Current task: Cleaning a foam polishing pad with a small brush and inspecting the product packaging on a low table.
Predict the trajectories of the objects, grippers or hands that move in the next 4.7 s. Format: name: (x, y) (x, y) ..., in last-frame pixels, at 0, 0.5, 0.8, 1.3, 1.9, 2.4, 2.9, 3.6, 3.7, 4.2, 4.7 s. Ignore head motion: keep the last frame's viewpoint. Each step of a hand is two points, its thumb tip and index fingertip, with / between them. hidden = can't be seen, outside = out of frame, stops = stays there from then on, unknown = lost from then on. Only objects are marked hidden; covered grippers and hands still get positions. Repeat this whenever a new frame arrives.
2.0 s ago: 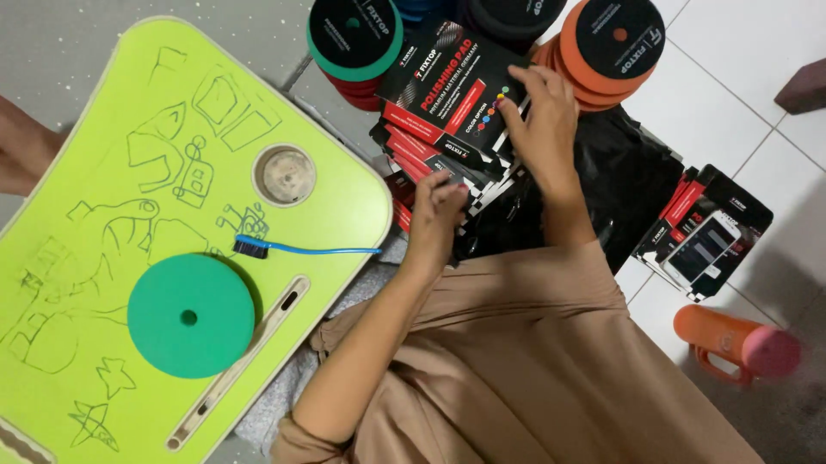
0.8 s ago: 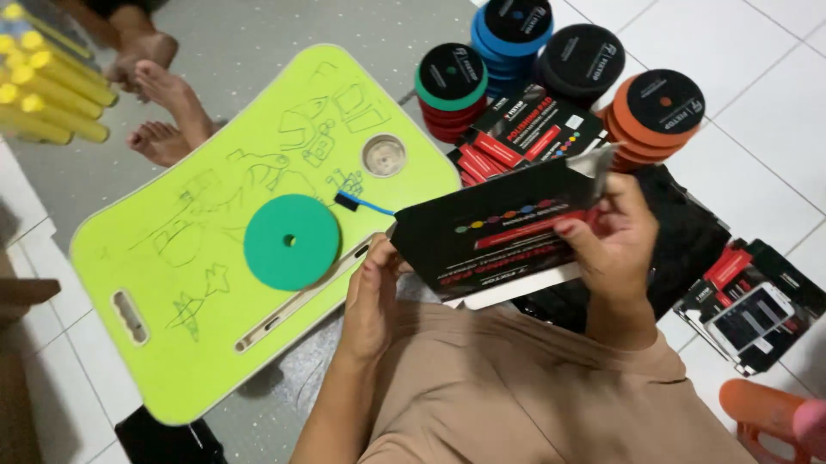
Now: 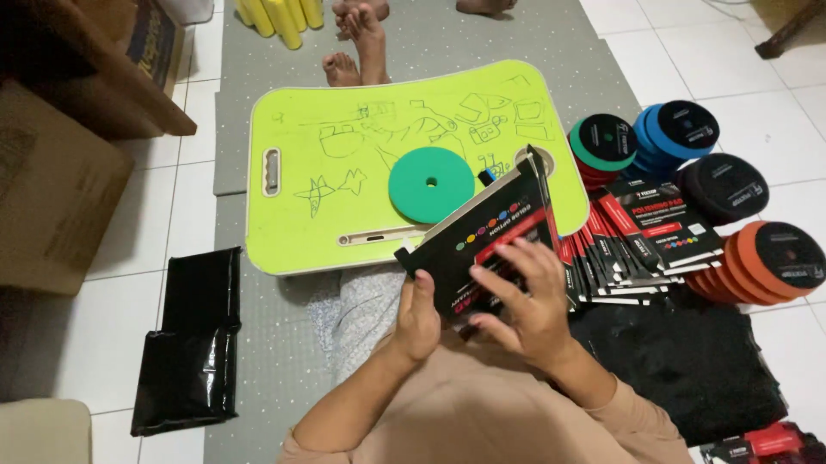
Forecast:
black and red polishing pad box: (484, 247) (506, 275) (499, 281) (493, 282) (490, 272) (496, 265) (498, 267) (498, 266) (498, 267) (496, 262) (494, 257)
left hand: (435, 280)/(449, 238) (415, 281)/(468, 246) (438, 335)/(451, 277) (424, 307)/(434, 265) (422, 312)/(431, 279) (455, 318)/(445, 284) (447, 312)/(456, 297) (425, 295)/(432, 272) (428, 295)/(435, 272) (432, 297)/(439, 278) (436, 300)/(444, 288)
right hand: (470, 319)/(472, 268) (535, 275)/(590, 216) (531, 278)/(572, 250) (532, 302)/(560, 275) (581, 292)/(596, 275) (578, 279)/(600, 272) (573, 283)/(598, 265) (569, 292)/(580, 286) (585, 285)/(588, 284) (578, 283)/(584, 249) (573, 283)/(579, 268)

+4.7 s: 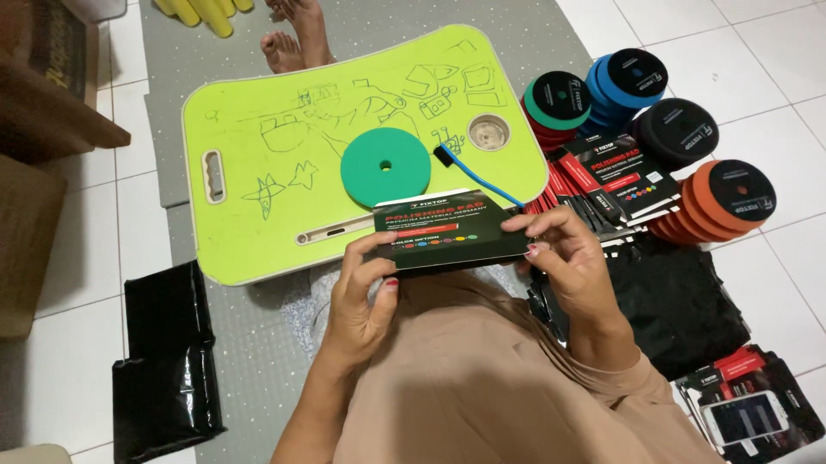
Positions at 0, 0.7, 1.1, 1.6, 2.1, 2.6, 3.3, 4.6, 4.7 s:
black and red polishing pad box: (448, 232) (448, 232) (450, 230) (449, 233) (443, 217) (441, 218) (437, 226) (456, 210) (458, 206)
left hand: (393, 282)/(400, 269) (407, 277)/(403, 256) (403, 278)/(400, 247) (413, 293)/(399, 245) (402, 269)/(383, 250) (420, 268)/(394, 255) (422, 261)/(387, 248) (431, 282)/(421, 256) (435, 278)/(419, 259)
right hand: (529, 248)/(534, 233) (525, 243)/(534, 229) (518, 251)/(530, 231) (525, 245)/(530, 226) (508, 250)/(516, 227) (497, 256)/(514, 232) (487, 249)/(498, 235) (488, 252)/(514, 221) (484, 252)/(510, 226)

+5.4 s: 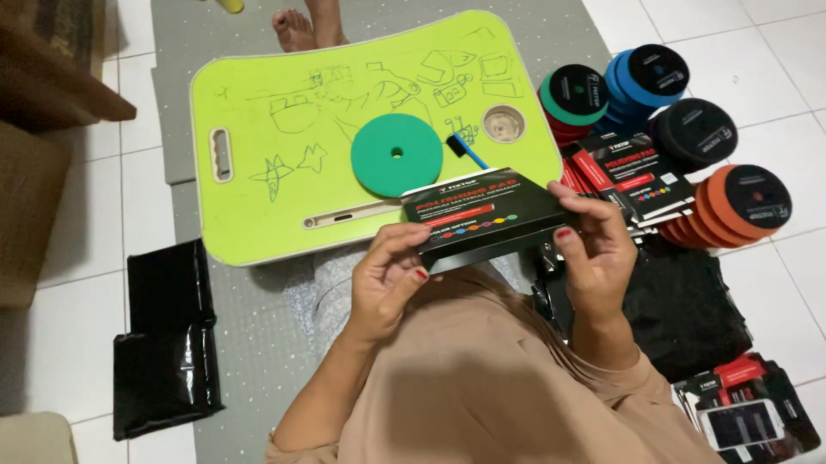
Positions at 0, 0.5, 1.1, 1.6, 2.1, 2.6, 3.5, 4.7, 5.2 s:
black and red polishing pad box: (484, 217) (499, 240) (413, 227) (446, 263) (465, 278) (472, 276) (438, 274) (456, 279) (380, 187)
green foam polishing pad with black backing: (396, 153) (396, 153) (396, 153) (396, 153) (396, 153) (396, 153) (396, 153) (396, 153) (376, 117)
left hand: (429, 270)/(429, 233) (434, 279)/(429, 244) (358, 228)/(339, 193) (407, 246)/(409, 250) (415, 249)/(422, 284) (444, 274)/(437, 263) (374, 244)/(391, 246) (382, 251)/(405, 251) (345, 224)/(309, 198)
right hand: (556, 230)/(564, 204) (529, 249)/(558, 212) (498, 329)/(496, 297) (489, 261)/(507, 209) (510, 238)/(515, 257) (494, 245)/(496, 257) (489, 282)/(499, 255) (518, 255)/(515, 266) (486, 180)/(494, 165)

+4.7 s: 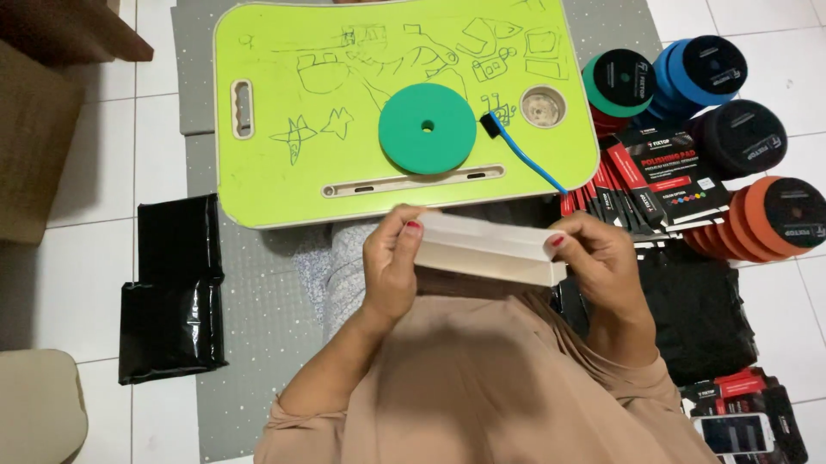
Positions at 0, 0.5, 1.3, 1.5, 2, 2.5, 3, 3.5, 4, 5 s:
black and red polishing pad box: (484, 258) (412, 151) (288, 137) stops
green foam polishing pad with black backing: (427, 128) (431, 105) (436, 69) (399, 100) (406, 123) (415, 140) (424, 151) (428, 150) (422, 153) (421, 154)
blue toothbrush with black bristles: (523, 155) (523, 155) (523, 155) (523, 155) (532, 144) (542, 144) (510, 171) (470, 197) (477, 159) (478, 105)
left hand: (414, 222)/(436, 224) (373, 187)/(336, 154) (240, 134)/(220, 115) (358, 150)/(346, 129) (435, 184)/(392, 136) (437, 187)/(398, 140) (441, 194)/(396, 141) (437, 203)/(391, 135) (442, 198)/(384, 131) (441, 197)/(378, 128)
right hand: (553, 239)/(547, 250) (531, 154)/(539, 138) (497, 101)/(501, 95) (491, 107)/(505, 71) (531, 142)/(537, 139) (547, 159)/(540, 146) (524, 191)/(513, 176) (492, 209)/(477, 197) (496, 177)/(482, 166) (492, 114)/(478, 109)

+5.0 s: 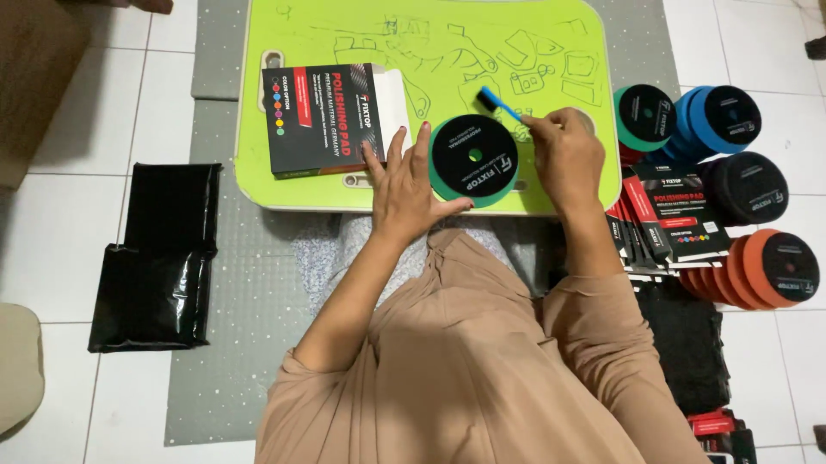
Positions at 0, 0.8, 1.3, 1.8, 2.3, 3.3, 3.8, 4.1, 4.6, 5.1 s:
green foam polishing pad with black backing: (472, 159) (473, 152) (472, 145) (470, 145) (470, 144) (469, 143) (467, 131) (472, 132) (471, 134) (472, 111)
blue toothbrush with black bristles: (516, 116) (537, 133) (565, 140) (528, 186) (507, 183) (560, 124) (532, 104) (494, 119) (502, 82) (557, 128)
left hand: (472, 203)/(426, 124) (474, 197)/(446, 145) (474, 205)/(450, 159) (473, 191)/(440, 141) (470, 193)/(440, 145) (471, 194)/(430, 137) (472, 179)/(426, 124) (470, 186)/(429, 128) (471, 184)/(429, 128) (482, 165)/(443, 133)
right hand: (537, 128)/(524, 121) (556, 160)/(545, 145) (580, 170)/(573, 152) (546, 211)/(540, 193) (531, 206)/(524, 195) (578, 151)/(568, 135) (551, 120)/(543, 109) (523, 127)/(502, 108) (525, 91)/(510, 75) (578, 145)/(572, 121)

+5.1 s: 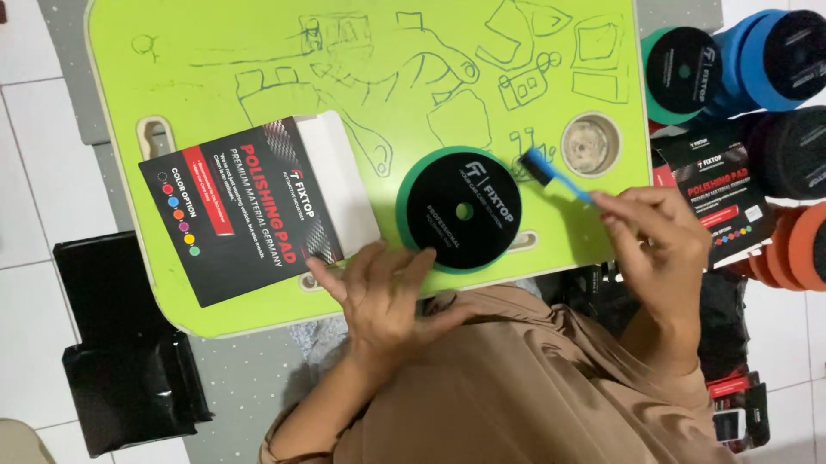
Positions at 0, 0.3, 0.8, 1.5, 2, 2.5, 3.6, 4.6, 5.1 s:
green foam polishing pad with black backing: (461, 210) (460, 207) (467, 225) (468, 229) (459, 231) (475, 228) (475, 231) (486, 133) (450, 192)
blue toothbrush with black bristles: (581, 193) (594, 191) (572, 214) (514, 186) (546, 163) (531, 251) (589, 246) (585, 128) (550, 252)
left hand: (480, 308)/(425, 249) (470, 281)/(418, 217) (476, 278)/(425, 247) (477, 285)/(420, 248) (475, 284)/(417, 247) (486, 295)/(426, 225) (486, 288)/(430, 235) (479, 245)/(446, 202) (496, 258)/(449, 209)
right hand: (607, 220)/(602, 193) (623, 219)/(616, 195) (596, 239)/(590, 214) (552, 209)/(530, 187) (573, 193)/(566, 166) (565, 271)/(551, 252) (613, 272)/(610, 250) (607, 155)/(603, 125) (582, 267)/(568, 247)

